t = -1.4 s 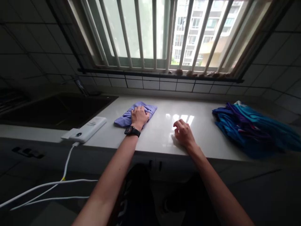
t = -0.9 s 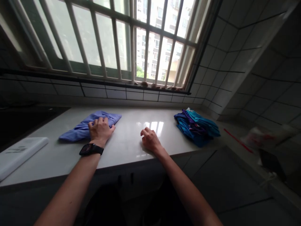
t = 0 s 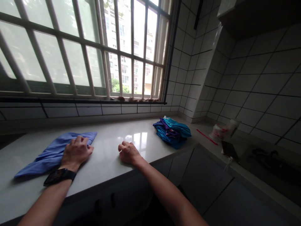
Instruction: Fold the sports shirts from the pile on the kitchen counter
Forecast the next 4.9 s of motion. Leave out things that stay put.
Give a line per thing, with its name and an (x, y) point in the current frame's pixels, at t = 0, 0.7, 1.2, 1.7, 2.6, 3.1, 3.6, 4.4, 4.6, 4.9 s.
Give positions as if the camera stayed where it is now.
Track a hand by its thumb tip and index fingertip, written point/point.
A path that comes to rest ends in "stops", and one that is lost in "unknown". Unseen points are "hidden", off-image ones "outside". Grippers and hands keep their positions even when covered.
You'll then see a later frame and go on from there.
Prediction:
turquoise sports shirt: (178, 127) (174, 125) (173, 116) (124, 121) (125, 146) (122, 146) (118, 146) stops
left hand: (88, 144)/(86, 142) (88, 145)/(89, 143) (89, 145)/(91, 143) (97, 149)/(95, 152) (100, 150)/(106, 142) (93, 144)/(98, 143) (90, 142)/(92, 140) stops
right hand: (122, 152)/(119, 152) (167, 118)/(169, 114) (178, 78)/(175, 84) (142, 73)/(137, 80) (115, 142)/(116, 142) (139, 128)/(137, 131) (137, 131)/(135, 130) (139, 133)/(137, 131) (139, 133)/(136, 131) (139, 134)/(139, 133)

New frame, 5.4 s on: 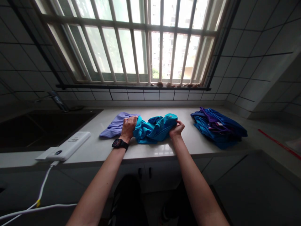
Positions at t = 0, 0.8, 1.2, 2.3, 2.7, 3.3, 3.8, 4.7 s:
turquoise sports shirt: (155, 129) (155, 130) (155, 131) (163, 122) (162, 124) (160, 123) (156, 125) (156, 128)
left hand: (136, 122)/(138, 120) (139, 126)/(143, 121) (143, 128)/(146, 127) (135, 119)/(137, 118) (148, 132)/(148, 125) (144, 127)/(144, 126) (132, 118)/(134, 117) (142, 124)/(142, 123)
right hand: (176, 120)/(175, 120) (175, 120)/(175, 120) (157, 124)/(161, 121) (173, 114)/(168, 115) (162, 121)/(164, 122) (167, 121)/(167, 120) (174, 120)/(177, 122) (167, 120)/(167, 121)

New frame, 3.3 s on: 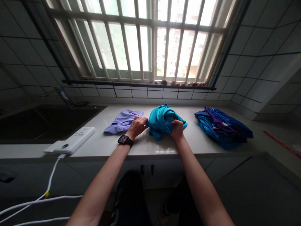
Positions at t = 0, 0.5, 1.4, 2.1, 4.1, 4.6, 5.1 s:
turquoise sports shirt: (164, 121) (159, 123) (159, 126) (154, 124) (159, 150) (160, 133) (156, 146)
left hand: (148, 125)/(148, 123) (136, 115)/(138, 114) (146, 122)/(145, 120) (131, 116)/(131, 116) (147, 110)/(142, 108) (138, 88)/(133, 86) (142, 124)/(140, 118)
right hand: (171, 119)/(171, 118) (178, 119)/(181, 121) (171, 118)/(171, 119) (172, 121)/(169, 118) (173, 98)/(174, 105) (197, 87)/(195, 85) (170, 129)/(170, 126)

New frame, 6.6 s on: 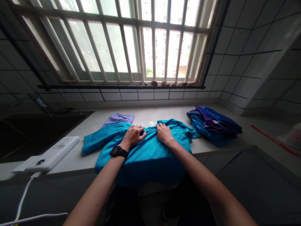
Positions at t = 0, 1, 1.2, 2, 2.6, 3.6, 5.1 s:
left hand: (145, 133)/(145, 134) (138, 131)/(141, 128) (135, 127)/(139, 123) (139, 130)/(142, 125) (143, 130)/(142, 131) (144, 132)/(143, 130) (145, 133)/(145, 129)
right hand: (160, 130)/(156, 127) (158, 129)/(156, 130) (157, 130)/(154, 131) (160, 125)/(160, 124) (158, 128)/(156, 126) (161, 126)/(160, 126) (188, 126)/(186, 125)

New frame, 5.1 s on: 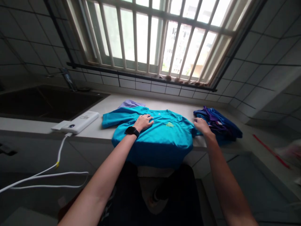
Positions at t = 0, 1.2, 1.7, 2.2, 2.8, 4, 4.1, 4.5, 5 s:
left hand: (153, 121)/(153, 119) (153, 121)/(154, 118) (153, 121)/(154, 119) (153, 121)/(154, 118) (153, 121)/(153, 118) (151, 121)/(153, 118) (150, 122)/(153, 118) (151, 126)/(155, 120) (113, 119)/(110, 114)
right hand: (193, 123)/(191, 122) (193, 130)/(195, 130) (195, 112)/(197, 108) (177, 126)/(174, 122) (180, 123)/(178, 120) (178, 124)/(181, 120) stops

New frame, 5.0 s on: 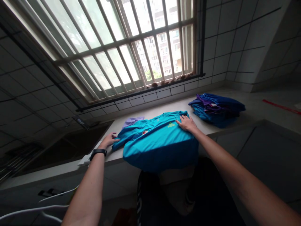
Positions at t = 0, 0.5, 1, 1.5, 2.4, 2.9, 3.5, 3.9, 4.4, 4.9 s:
turquoise sports shirt: (161, 139) (162, 139) (162, 139) (161, 140) (159, 138) (166, 136) stops
left hand: (120, 139)/(117, 136) (125, 124)/(121, 123) (144, 141)/(142, 137) (141, 129)/(140, 130) (139, 114)/(138, 114) (150, 127)/(150, 124) (139, 130)/(139, 130) (132, 138)/(132, 140) (146, 128)/(144, 126) (145, 126)/(146, 125)
right hand: (177, 121)/(179, 117) (176, 121)/(179, 117) (176, 121)/(179, 117) (177, 121)/(180, 117) (172, 113)/(171, 111) (172, 111)/(171, 111) (175, 123)/(174, 119) (175, 123)/(174, 119) (175, 123)/(174, 118) (176, 115)/(177, 115)

